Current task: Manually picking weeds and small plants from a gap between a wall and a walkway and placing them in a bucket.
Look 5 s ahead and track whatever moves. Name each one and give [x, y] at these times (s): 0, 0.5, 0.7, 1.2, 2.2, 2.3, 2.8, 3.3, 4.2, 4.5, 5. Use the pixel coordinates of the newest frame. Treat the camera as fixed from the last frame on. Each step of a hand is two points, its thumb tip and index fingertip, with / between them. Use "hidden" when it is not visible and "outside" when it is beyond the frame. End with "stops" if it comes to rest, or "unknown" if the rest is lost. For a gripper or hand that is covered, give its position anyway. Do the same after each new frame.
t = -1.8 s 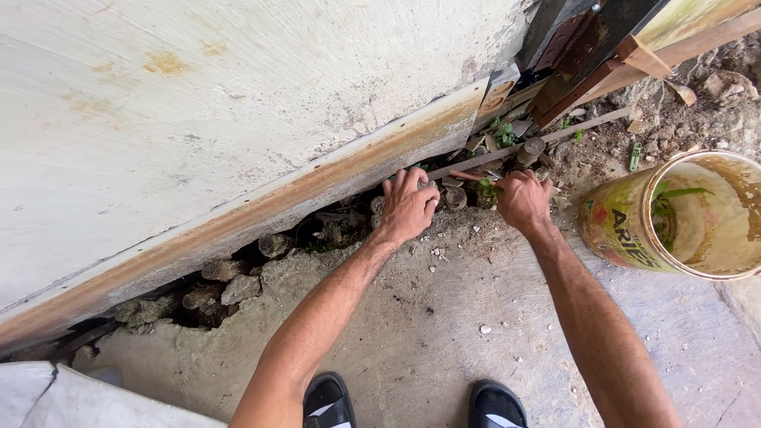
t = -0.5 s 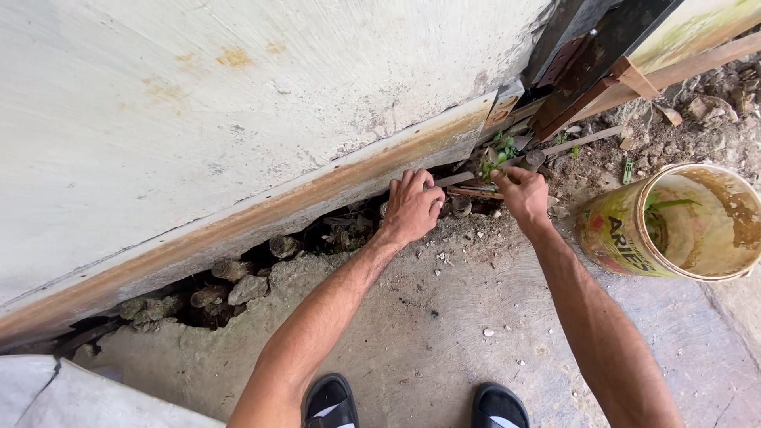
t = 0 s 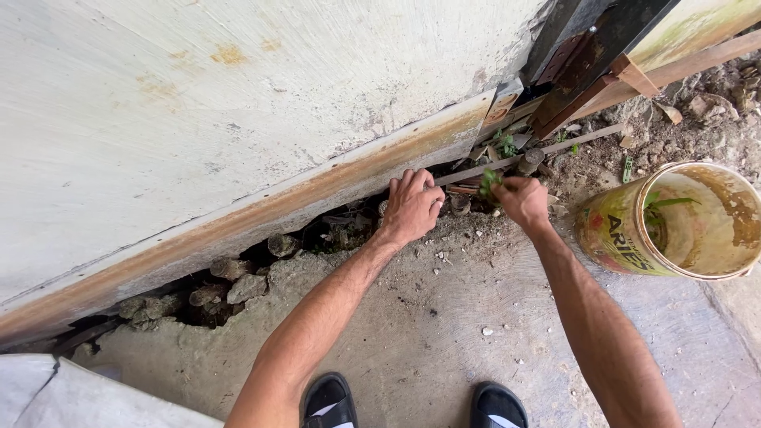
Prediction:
broad-leaved weed with roots: [489, 183] [495, 202] [495, 163] [496, 189] [492, 207] [493, 208] [492, 202] [493, 192] [500, 156] [497, 209] [538, 176]
left hand: [438, 206]/[437, 205] [441, 207]/[439, 209] [447, 208]/[447, 208] [453, 209]/[453, 211] [458, 210]/[459, 212] [458, 211]/[459, 212] [457, 209]/[457, 211] [459, 210]/[460, 211] [450, 207]/[452, 208] [449, 208]/[451, 209] [491, 198]/[493, 194]
right hand: [498, 188]/[500, 185] [502, 203]/[498, 200] [497, 175]/[498, 172] [499, 194]/[497, 192] [496, 209]/[494, 206] [503, 213]/[501, 208] [500, 205]/[496, 208] [496, 200]/[495, 199] [502, 171]/[503, 169] [507, 215]/[505, 212] [547, 184]/[553, 178]

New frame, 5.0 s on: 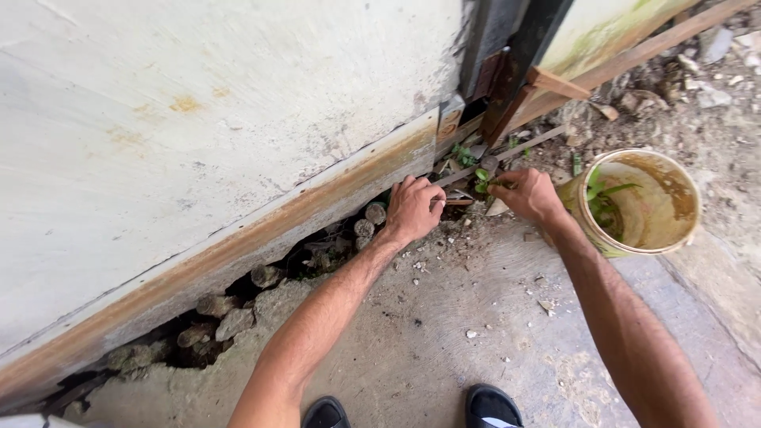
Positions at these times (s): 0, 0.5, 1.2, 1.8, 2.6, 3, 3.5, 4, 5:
broad-leaved weed with roots: [482, 181] [616, 176] [607, 187] [601, 195] stops
small green weed sprig: hidden hidden hidden hidden hidden [465, 218] [470, 213] [480, 212] [625, 197]
left hand: [439, 206]/[441, 202] [606, 186]/[608, 178] [505, 187]/[511, 180] [428, 217]/[429, 213] [434, 213]/[431, 207] [432, 215]/[435, 209] [445, 218]/[434, 203] [425, 199]/[425, 202] [618, 199]/[609, 191]
right hand: [489, 187]/[495, 181] [639, 184]/[644, 174] [573, 168]/[564, 173] [486, 203]/[482, 206] [459, 212]/[464, 221] [469, 203]/[471, 208] [475, 206]/[477, 211] [487, 203]/[488, 209] [638, 181]/[642, 181]

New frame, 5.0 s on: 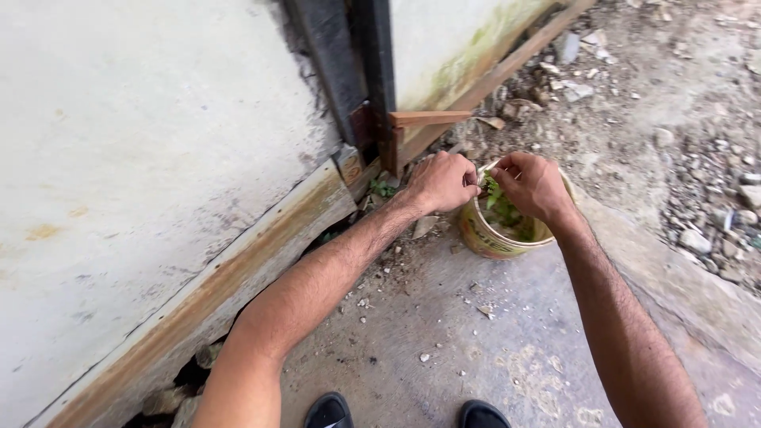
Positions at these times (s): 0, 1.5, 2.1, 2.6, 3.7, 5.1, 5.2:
leafy green weed: [382, 188] [382, 188] [382, 188] [382, 188] hidden [365, 206] [366, 208]
left hand: [478, 194]/[471, 188] [375, 211]/[382, 191] [379, 206]/[379, 205] [376, 201]/[375, 197] [342, 235]/[342, 230] [348, 228]/[348, 224] [347, 228]/[347, 224]
right hand: [494, 173]/[500, 172] [419, 219]/[416, 215] [421, 214]/[417, 211] [415, 217]/[413, 214] [374, 209]/[375, 197] [378, 210]/[380, 200] [379, 211]/[381, 199]

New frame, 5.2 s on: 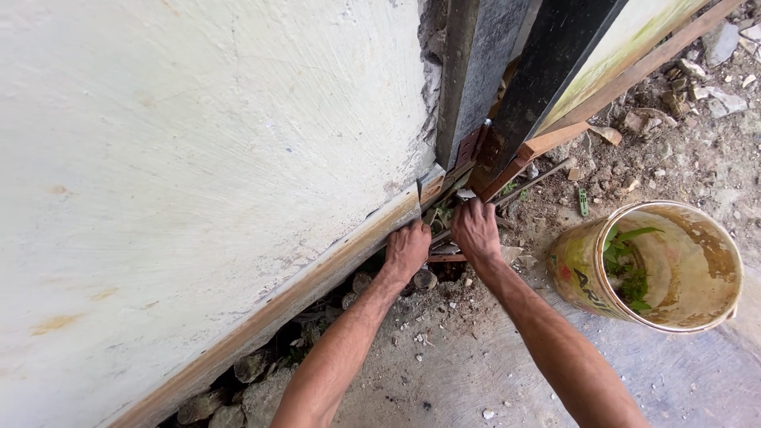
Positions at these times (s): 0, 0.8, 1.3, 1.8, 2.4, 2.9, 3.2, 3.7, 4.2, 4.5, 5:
leafy green weed: [445, 214] [471, 225] [478, 234] [655, 259] hidden hidden hidden hidden hidden hidden hidden
long thin gray strip: [511, 196] [503, 205] [525, 211] [525, 211] [525, 211] [525, 211] [506, 204] [505, 187] [496, 187] stops
left hand: [419, 233]/[419, 227] [424, 233]/[422, 240] [459, 248]/[458, 242] [651, 270]/[660, 252] [588, 271]/[588, 257] [430, 230]/[435, 231] [422, 235]/[423, 237] [431, 226]/[426, 226] stops
right hand: [462, 223]/[469, 209] [499, 230]/[501, 237] [503, 243]/[506, 247] [686, 262]/[689, 250] [657, 272]/[654, 262] [521, 263]/[514, 258] [486, 259]/[481, 251] [457, 229]/[449, 223] [455, 229]/[446, 219] [455, 232]/[445, 217] [447, 222]/[438, 206]

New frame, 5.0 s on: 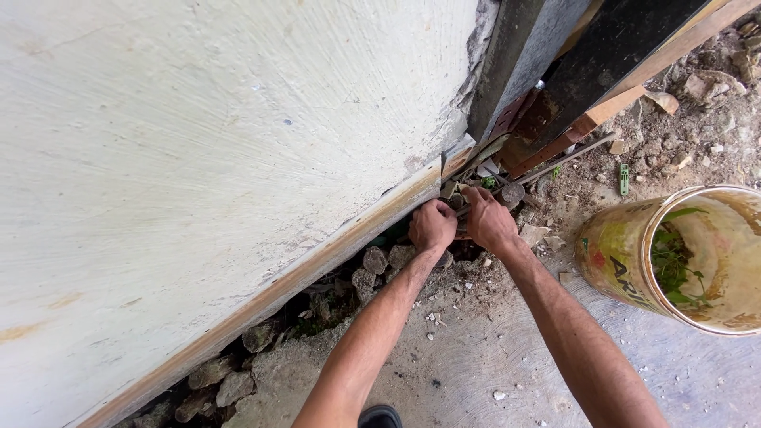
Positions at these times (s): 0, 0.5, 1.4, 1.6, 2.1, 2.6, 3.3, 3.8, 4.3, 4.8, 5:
small-leaved weed tuft: [489, 182] [489, 182] [489, 182] [489, 182] [489, 182] [489, 182] [489, 182] [504, 192] [498, 197] stops
long thin gray strip: [539, 172] [537, 175] [541, 169] [541, 168] [539, 176] [519, 185] [491, 185] stops
left hand: [451, 213]/[447, 214] [449, 220]/[446, 216] [452, 223]/[446, 210] [453, 226]/[445, 209] [443, 228]/[444, 214] [429, 235]/[423, 214] [432, 220]/[432, 213] [485, 208]/[499, 190] [484, 200]/[482, 200] [480, 199]/[482, 197] [486, 195]/[482, 199]
right hand: [475, 209]/[467, 191] [472, 197]/[469, 182] [454, 184]/[464, 189] [460, 181]/[463, 189] [476, 196]/[478, 201] [510, 220]/[512, 222] [515, 226]/[516, 228] [524, 223]/[527, 225] [536, 225]/[537, 228] stops

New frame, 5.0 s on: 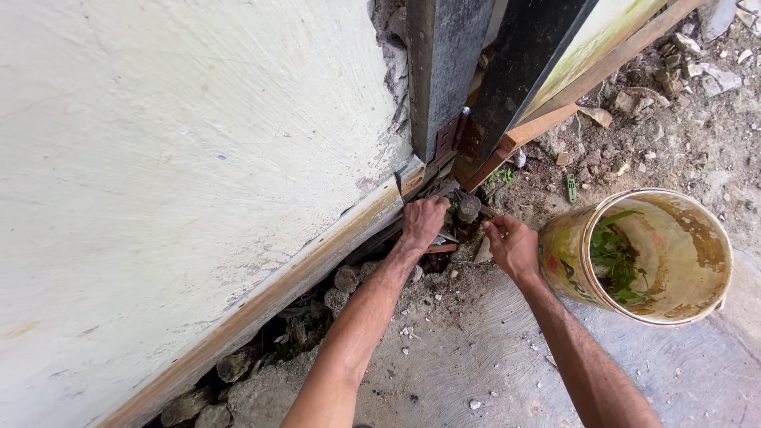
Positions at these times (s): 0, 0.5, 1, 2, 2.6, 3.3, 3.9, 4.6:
yellow Aries plastic bucket: [639, 257] [639, 257] [639, 257] [639, 257] [639, 257] [639, 257] [622, 268] [686, 199]
small-leaved weed tuft: [452, 206] hidden hidden [443, 190] [449, 208] hidden hidden hidden
left hand: [441, 201]/[438, 205] [442, 214]/[446, 202] [443, 212]/[441, 211] [434, 203]/[431, 202] [451, 250]/[441, 242] [659, 298]/[658, 274] [599, 288]/[586, 244] [520, 235]/[516, 229]
right hand: [488, 224]/[490, 228] [486, 224]/[489, 227] [485, 222]/[488, 226] [486, 224]/[489, 227] [502, 245]/[504, 246] [684, 286]/[686, 269] [703, 307]/[708, 292] [758, 239]/outside

